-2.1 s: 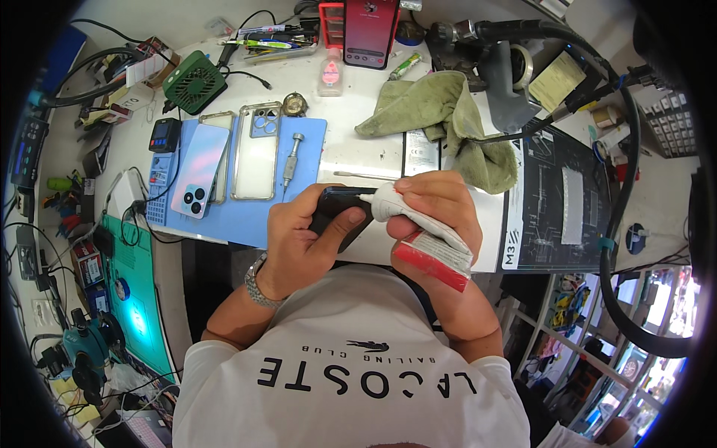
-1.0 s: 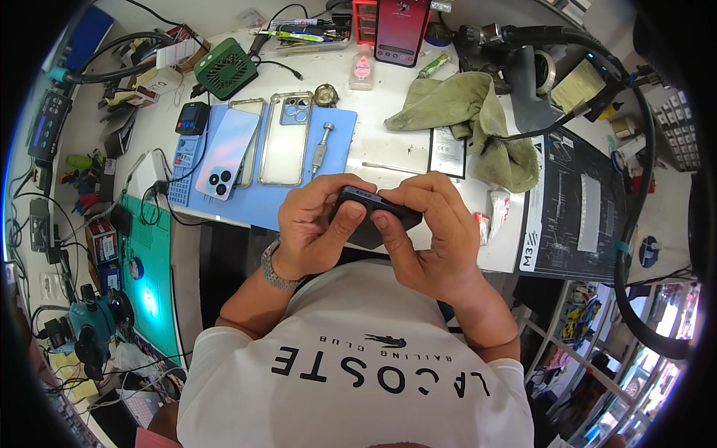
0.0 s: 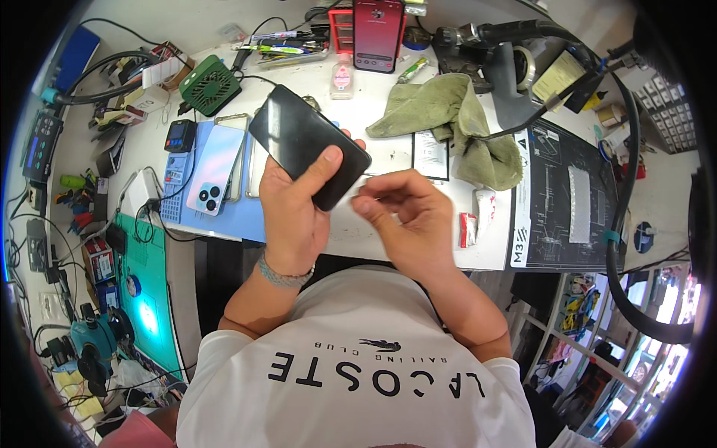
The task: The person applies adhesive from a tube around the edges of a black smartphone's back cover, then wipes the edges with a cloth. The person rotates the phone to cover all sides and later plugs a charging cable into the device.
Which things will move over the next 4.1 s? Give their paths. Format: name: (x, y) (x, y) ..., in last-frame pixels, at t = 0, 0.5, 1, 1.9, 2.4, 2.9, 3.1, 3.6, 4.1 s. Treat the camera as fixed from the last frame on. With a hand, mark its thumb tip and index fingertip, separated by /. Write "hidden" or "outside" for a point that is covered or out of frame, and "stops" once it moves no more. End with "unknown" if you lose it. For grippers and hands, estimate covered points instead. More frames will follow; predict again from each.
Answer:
black smartphone: (309, 143) (308, 140) (331, 148) (331, 146) (328, 131) (312, 99) (310, 102) stops
left hand: (334, 146)/(327, 129) (318, 138)/(324, 119) (344, 152)/(349, 135) (348, 157)/(352, 137) (351, 153)/(329, 114) (342, 125)/(330, 85) (338, 127)/(332, 93) (332, 125)/(324, 90) (338, 123)/(332, 90)
right hand: (362, 200)/(374, 185) (474, 173)/(485, 170) (399, 192)/(415, 168) (433, 226)/(449, 200) (530, 179)/(536, 166) (540, 95)/(531, 94) (546, 98)/(542, 92) (539, 122)/(537, 120) (551, 177)/(543, 177)

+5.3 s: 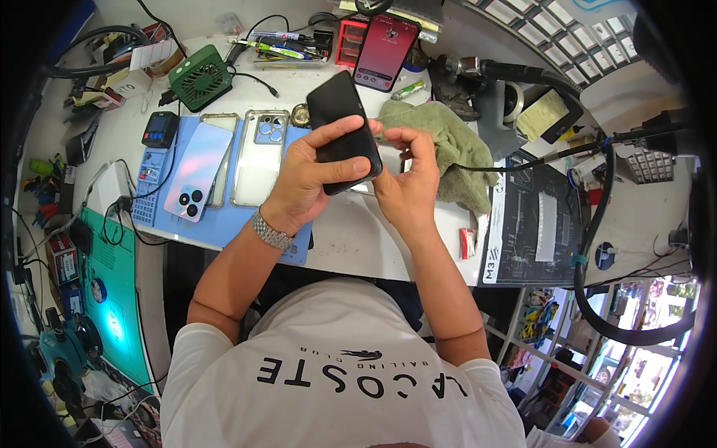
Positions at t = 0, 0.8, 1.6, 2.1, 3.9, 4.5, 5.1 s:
black smartphone: (344, 132) (375, 201) (371, 220) (344, 230) (359, 263) (368, 284) (312, 227)
left hand: (359, 164)/(361, 118) (355, 193)/(367, 191) (356, 211)/(357, 195) (327, 196)/(341, 188) (375, 254)/(341, 251) (387, 295)/(381, 247) (284, 205)/(300, 179)
right hand: (366, 154)/(386, 137) (384, 216)/(395, 191) (374, 213)/(382, 189) (537, 153)/(532, 149) (414, 277)/(419, 268) (386, 280)/(390, 253) (337, 288)/(333, 227)

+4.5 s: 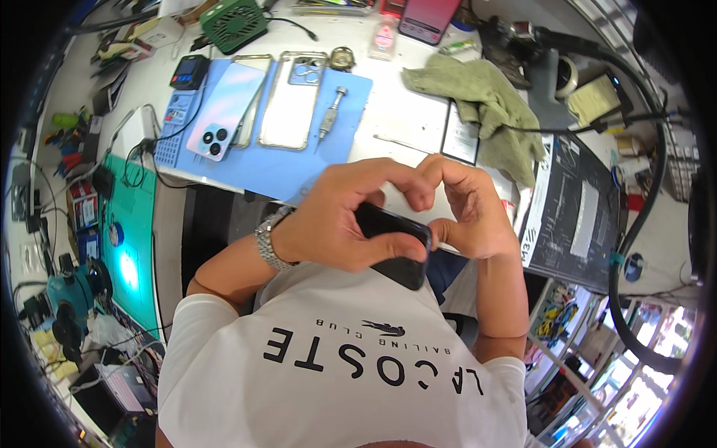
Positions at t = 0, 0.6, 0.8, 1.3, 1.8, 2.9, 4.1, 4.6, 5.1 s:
black smartphone: (394, 241) (338, 164) (339, 153) (462, 173) (436, 174) (147, 193) (259, 150) (369, 109) (364, 103)
multi-head charging cable: hidden hidden hidden hidden hidden (236, 226) (539, 263) (426, 193) (427, 185)
left hand: (415, 257)/(414, 200) (306, 135)/(329, 113) (275, 142)/(296, 113) (238, 209)/(241, 213) (263, 210)/(266, 200) (158, 218)/(172, 204) (271, 196)/(278, 158) (371, 121)/(388, 98) (363, 108)/(384, 94)
right hand: (415, 241)/(423, 210) (359, 240)/(363, 173) (342, 212)/(347, 176) (432, 214)/(477, 159) (416, 218)/(448, 170) (253, 256)/(241, 225) (545, 276)/(539, 254) (418, 188)/(420, 179) (422, 178)/(419, 161)

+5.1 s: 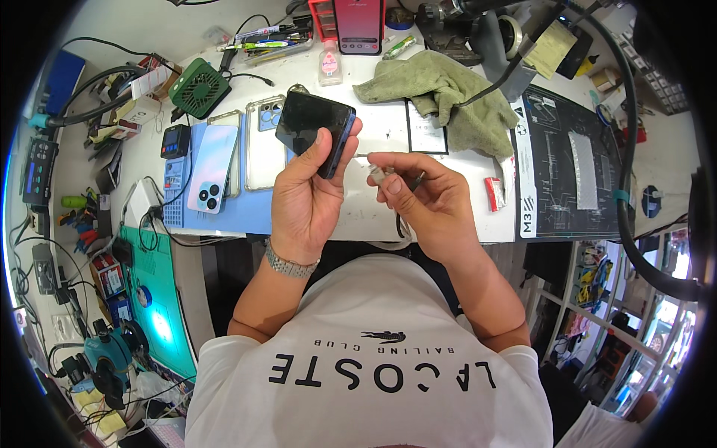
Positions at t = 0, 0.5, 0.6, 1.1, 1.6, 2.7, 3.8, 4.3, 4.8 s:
black smartphone: (315, 131) (313, 128) (311, 125) (312, 125) (324, 130) (302, 145) (332, 151) (337, 154) (337, 157)
multi-head charging cable: (390, 186) (378, 197) (380, 194) (382, 198) (386, 206) (342, 237) (350, 241) (355, 242) (339, 242)
left hand: (313, 135)/(332, 117) (344, 144)/(335, 120) (346, 145)/(334, 120) (358, 165)/(337, 127) (372, 175)/(352, 136) (333, 199)/(303, 143) (348, 176)/(342, 137) (360, 184)/(341, 140) (359, 196)/(343, 147)
right hand: (381, 181)/(377, 166) (374, 197)/(372, 183) (375, 191)/(377, 183) (379, 186)/(404, 181) (382, 190)/(407, 186) (535, 60)/(529, 55) (426, 192)/(432, 167) (371, 173)/(393, 137) (384, 183)/(389, 180)

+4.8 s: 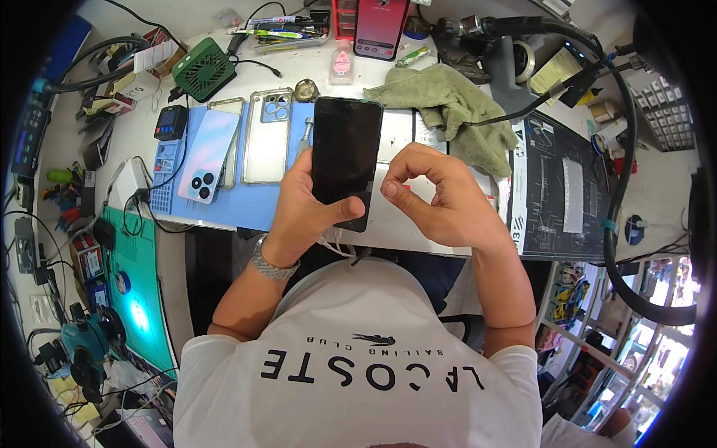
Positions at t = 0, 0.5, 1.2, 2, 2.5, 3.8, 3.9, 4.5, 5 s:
black smartphone: (345, 160) (352, 173) (327, 148) (333, 159) (337, 157) (359, 194) (359, 197) (362, 205) (369, 242)
multi-head charging cable: (339, 246) (347, 253) (358, 245) (355, 248) (354, 245) hidden hidden hidden hidden
left hand: (366, 203)/(351, 150) (372, 206)/(361, 161) (332, 174)/(332, 139) (332, 180)/(331, 141) (329, 189)/(332, 138) (384, 219)/(370, 179) (385, 218)/(369, 186) (389, 213)/(371, 198) (379, 269)/(359, 237)
right hand: (390, 191)/(394, 189) (374, 202)/(381, 181) (548, 108)/(542, 107) (543, 92)/(538, 87) (533, 110)/(530, 108) (445, 167)/(384, 141) (440, 166)/(385, 141) (424, 180)/(391, 156) (391, 240)/(344, 204)

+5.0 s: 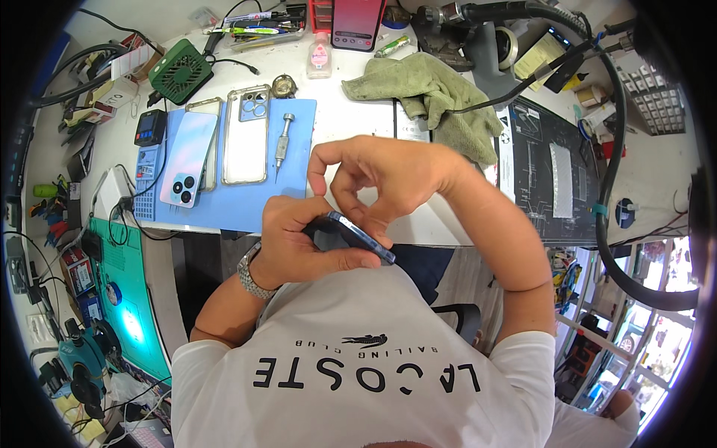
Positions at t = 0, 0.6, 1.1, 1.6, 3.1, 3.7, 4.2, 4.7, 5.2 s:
black smartphone: (353, 237) (287, 177) (289, 163) (268, 173) (319, 168) (319, 187) (291, 164) (303, 256) (279, 262)
multi-head charging cable: hidden (298, 254) (307, 243) (296, 249) (307, 254) (315, 274) (343, 244) (348, 253) (334, 244)
left hand: (365, 264)/(343, 233) (276, 140)/(295, 140) (290, 157)/(288, 134) (260, 162)/(270, 147) (330, 223)/(307, 136) (328, 242)/(308, 148) (268, 187)/(229, 145) (292, 280)/(309, 205) (289, 293)/(279, 246)
right hand: (376, 234)/(325, 200) (466, 168)/(464, 161) (527, 76)/(515, 74) (541, 86)/(535, 81) (358, 219)/(361, 219) (323, 220)/(332, 182) (336, 193)/(334, 188) (360, 213)/(355, 193) (518, 72)/(509, 73)

